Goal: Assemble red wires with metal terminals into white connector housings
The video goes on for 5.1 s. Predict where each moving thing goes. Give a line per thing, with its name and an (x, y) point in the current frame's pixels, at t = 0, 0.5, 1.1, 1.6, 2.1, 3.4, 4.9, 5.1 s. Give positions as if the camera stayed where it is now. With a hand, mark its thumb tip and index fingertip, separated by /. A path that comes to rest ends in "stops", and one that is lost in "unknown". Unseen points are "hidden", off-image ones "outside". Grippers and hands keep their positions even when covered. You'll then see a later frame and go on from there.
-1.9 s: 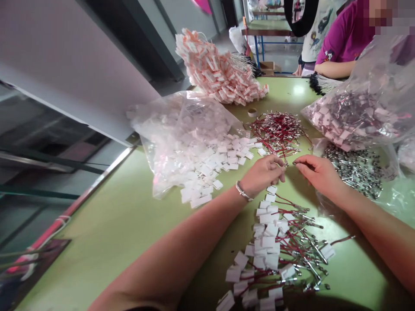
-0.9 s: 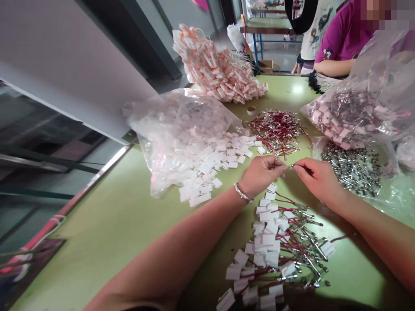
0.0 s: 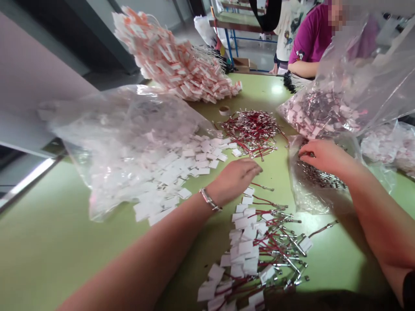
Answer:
red wire with metal tip: hidden (255, 163) (265, 180) (262, 180) (257, 184) stops
red wire with metal tip: hidden hidden hidden hidden (254, 157) (243, 159) (251, 160) (253, 163)
left hand: (261, 170)/(259, 179) (259, 163)/(264, 172) (263, 185)/(263, 190) (269, 181)/(264, 183) (259, 171)/(259, 176) (247, 147)/(249, 154) (260, 163)/(256, 170) (260, 164)/(259, 172)
right hand: (304, 156)/(303, 159) (297, 159)/(299, 163) (274, 181)/(279, 187) (276, 156)/(269, 154) (259, 150)/(260, 152) (261, 165)/(256, 168) (268, 161)/(266, 163) (266, 165)/(263, 169)

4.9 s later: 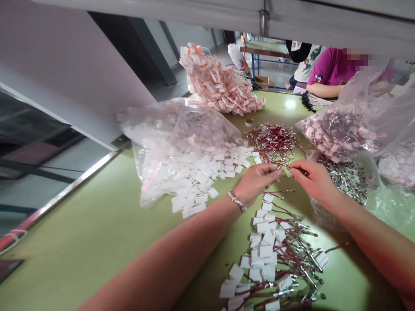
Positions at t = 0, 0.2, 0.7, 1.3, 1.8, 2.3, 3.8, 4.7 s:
red wire with metal tip: (279, 169) (281, 172) (284, 184) (278, 186) (278, 186) hidden hidden hidden
small metal terminal: (289, 168) (287, 173) (288, 184) (290, 184) (290, 184) hidden hidden hidden
red wire with metal tip: hidden hidden hidden (271, 164) (280, 171) (284, 178) (277, 182) (276, 187)
small metal terminal: hidden hidden hidden hidden (310, 162) (289, 178) (280, 183) hidden
left hand: (284, 173)/(280, 179) (284, 174)/(282, 181) (283, 185)/(283, 191) (272, 163)/(271, 170) (280, 175)/(280, 182) (284, 181)/(282, 191) (277, 172)/(273, 168) (277, 168)/(276, 175)
right hand: (291, 172)/(288, 173) (288, 175)/(285, 179) (287, 186)/(293, 196) (318, 170)/(320, 172) (311, 166)/(310, 172) (290, 180)/(292, 186) (280, 184)/(286, 194) (321, 163)/(322, 166)

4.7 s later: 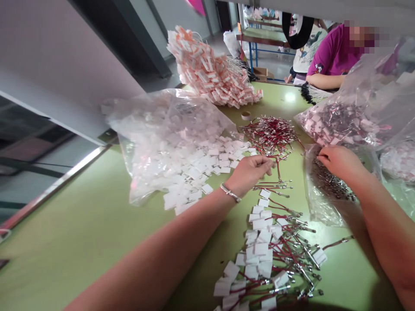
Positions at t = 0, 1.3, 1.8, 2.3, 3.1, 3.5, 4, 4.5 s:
red wire with metal tip: (277, 166) (275, 163) (277, 161) (265, 158) (280, 173) (283, 185) (279, 182) (279, 182)
small metal terminal: hidden hidden hidden hidden (285, 171) (288, 184) (294, 180) (294, 180)
right hand: (320, 157)/(321, 160) (281, 174)/(280, 178) (285, 171)/(282, 180) (313, 170)/(313, 169) (286, 175)/(285, 179) (286, 188)/(295, 196) (298, 168)/(308, 179) (325, 161)/(327, 165)

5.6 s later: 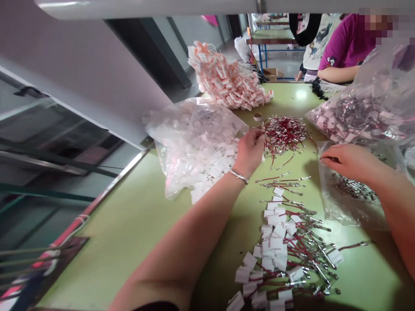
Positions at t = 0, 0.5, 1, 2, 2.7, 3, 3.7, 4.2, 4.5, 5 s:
small bunch of red wires: (265, 135) (275, 146) (283, 151) (287, 156) (284, 157) (286, 159) (287, 163) (288, 171) (270, 143) (278, 156)
small metal terminal: hidden hidden hidden hidden hidden (321, 151) (298, 166) (295, 175) (297, 179) hidden
left hand: (264, 138)/(267, 140) (279, 141)/(274, 145) (289, 153)/(289, 149) (292, 157)/(293, 167) (289, 158)/(288, 165) (291, 163)/(287, 173) (295, 166)/(285, 178) (283, 174)/(292, 179) (274, 142)/(278, 152) (285, 158)/(279, 168)

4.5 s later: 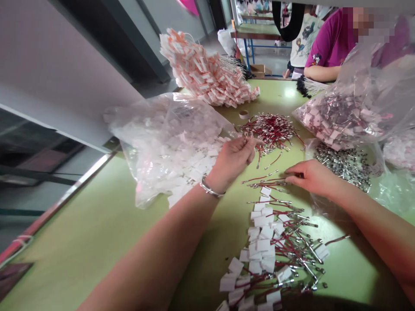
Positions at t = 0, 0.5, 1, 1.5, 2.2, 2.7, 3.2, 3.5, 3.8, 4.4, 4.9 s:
small bunch of red wires: (254, 142) (264, 154) (275, 163) (275, 163) (269, 156) (265, 154) (269, 159) (274, 163) (278, 169) (278, 177) (262, 155)
small metal terminal: hidden hidden (287, 161) (285, 166) (286, 173) hidden hidden hidden hidden hidden hidden
small metal terminal: hidden hidden hidden hidden hidden hidden hidden (303, 154) (286, 167) (286, 176) hidden
left hand: (259, 140)/(263, 151) (271, 156)/(265, 168) (281, 165)/(281, 177) (279, 167)/(276, 180) (271, 159)/(275, 165) (271, 154)/(271, 164) (274, 161)/(273, 170) (279, 165)/(281, 175) (283, 171)/(280, 185) (273, 182)/(274, 189) (270, 159)/(266, 160)
right hand: (288, 174)/(287, 177) (314, 160)/(319, 162) (293, 163)/(288, 165) (287, 169)/(283, 174) (288, 177)/(285, 181) (322, 154)/(321, 155) (316, 154)/(316, 156) (303, 158)/(304, 160) (289, 169)/(288, 171) (289, 178)/(292, 182) (317, 154)/(317, 159)

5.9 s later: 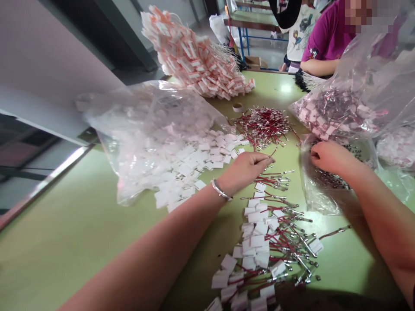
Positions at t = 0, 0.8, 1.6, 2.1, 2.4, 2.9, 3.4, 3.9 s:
small metal terminal: (311, 153) (283, 173) hidden hidden hidden hidden hidden hidden
red wire with metal tip: hidden hidden hidden (263, 145) (276, 157) (280, 167) (269, 171) (265, 175)
small metal terminal: hidden hidden hidden hidden (285, 154) (285, 167) (282, 170) hidden
left hand: (273, 160)/(272, 169) (275, 177)/(272, 182) (253, 157)/(253, 160) (263, 149)/(264, 153) (276, 157)/(274, 160) (274, 170)/(278, 174) (264, 170)/(265, 177) (242, 186)/(244, 183)
right hand: (314, 157)/(317, 160) (284, 174)/(292, 181) (319, 155)/(316, 153) (314, 148)/(315, 148) (288, 156)/(285, 158) (286, 169)/(287, 176) (284, 175)/(276, 171) (297, 152)/(298, 158)

